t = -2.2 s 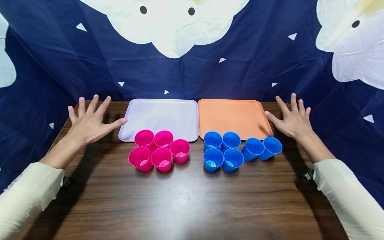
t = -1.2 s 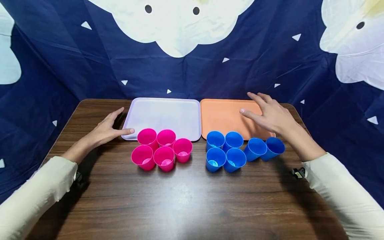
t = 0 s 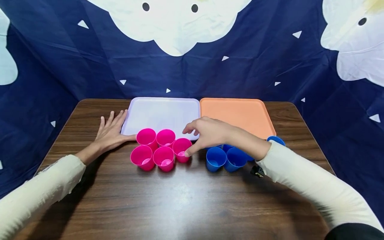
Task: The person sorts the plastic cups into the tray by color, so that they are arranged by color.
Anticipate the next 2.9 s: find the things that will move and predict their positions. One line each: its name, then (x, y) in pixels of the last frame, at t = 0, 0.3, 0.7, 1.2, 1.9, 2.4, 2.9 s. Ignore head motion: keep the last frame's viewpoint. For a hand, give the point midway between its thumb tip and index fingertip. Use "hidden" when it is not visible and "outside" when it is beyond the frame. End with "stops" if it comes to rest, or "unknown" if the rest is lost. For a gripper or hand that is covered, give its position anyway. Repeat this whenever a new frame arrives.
pink plastic cup: (182, 150) (182, 150) (182, 149) (186, 142) (187, 119) (186, 108) (185, 104)
right hand: (178, 144) (175, 150) (175, 149) (179, 141) (180, 116) (179, 104) (178, 100)

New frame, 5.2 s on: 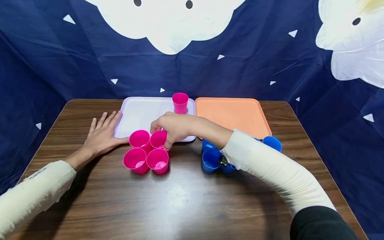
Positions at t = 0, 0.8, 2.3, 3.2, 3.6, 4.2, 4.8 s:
pink plastic cup: (159, 140) (161, 124) (164, 104) stops
right hand: (153, 143) (153, 123) (154, 98) (152, 101) (148, 108) (144, 131) (150, 152)

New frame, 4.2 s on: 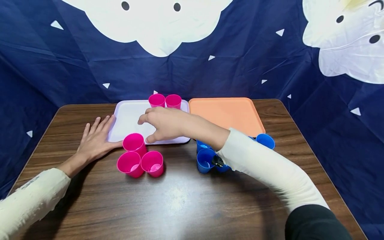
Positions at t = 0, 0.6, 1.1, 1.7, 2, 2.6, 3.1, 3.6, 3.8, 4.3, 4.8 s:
pink plastic cup: (152, 163) (152, 163) (152, 163) (151, 164) (151, 163) (153, 162) (154, 155) (156, 140) (156, 134) (156, 123) (156, 119)
right hand: (137, 133) (143, 154) (144, 160) (145, 163) (143, 163) (145, 161) (148, 153) (150, 137) (148, 130) (149, 122) (148, 117)

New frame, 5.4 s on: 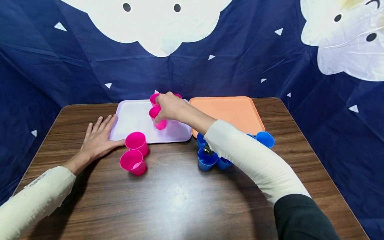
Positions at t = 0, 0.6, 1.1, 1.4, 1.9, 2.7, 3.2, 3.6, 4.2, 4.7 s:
pink plastic cup: (136, 142) (136, 142) (136, 142) (134, 142) (137, 143) (151, 141) (159, 133) (171, 124) (175, 119) (173, 118)
right hand: (150, 116) (140, 122) (131, 142) (129, 145) (131, 143) (143, 140) (153, 131) (164, 122) (170, 116) (170, 117)

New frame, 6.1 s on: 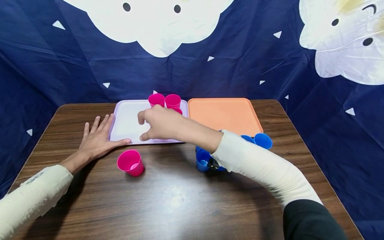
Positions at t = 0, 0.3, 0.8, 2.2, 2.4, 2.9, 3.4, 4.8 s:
pink plastic cup: (130, 163) (130, 163) (128, 164) (145, 143) (151, 136) (158, 129) (161, 128) (162, 128)
right hand: (135, 132) (122, 151) (114, 168) (137, 141) (144, 135) (150, 129) (153, 127) (157, 127)

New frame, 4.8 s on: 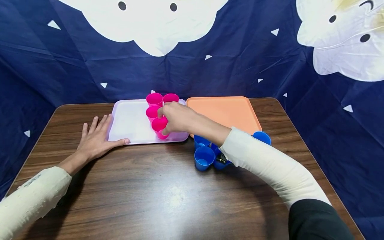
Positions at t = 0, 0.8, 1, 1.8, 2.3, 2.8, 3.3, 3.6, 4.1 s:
right hand: (155, 127) (181, 117) (191, 113) (236, 107) (246, 110) (247, 115) (247, 118) (248, 120) (252, 121)

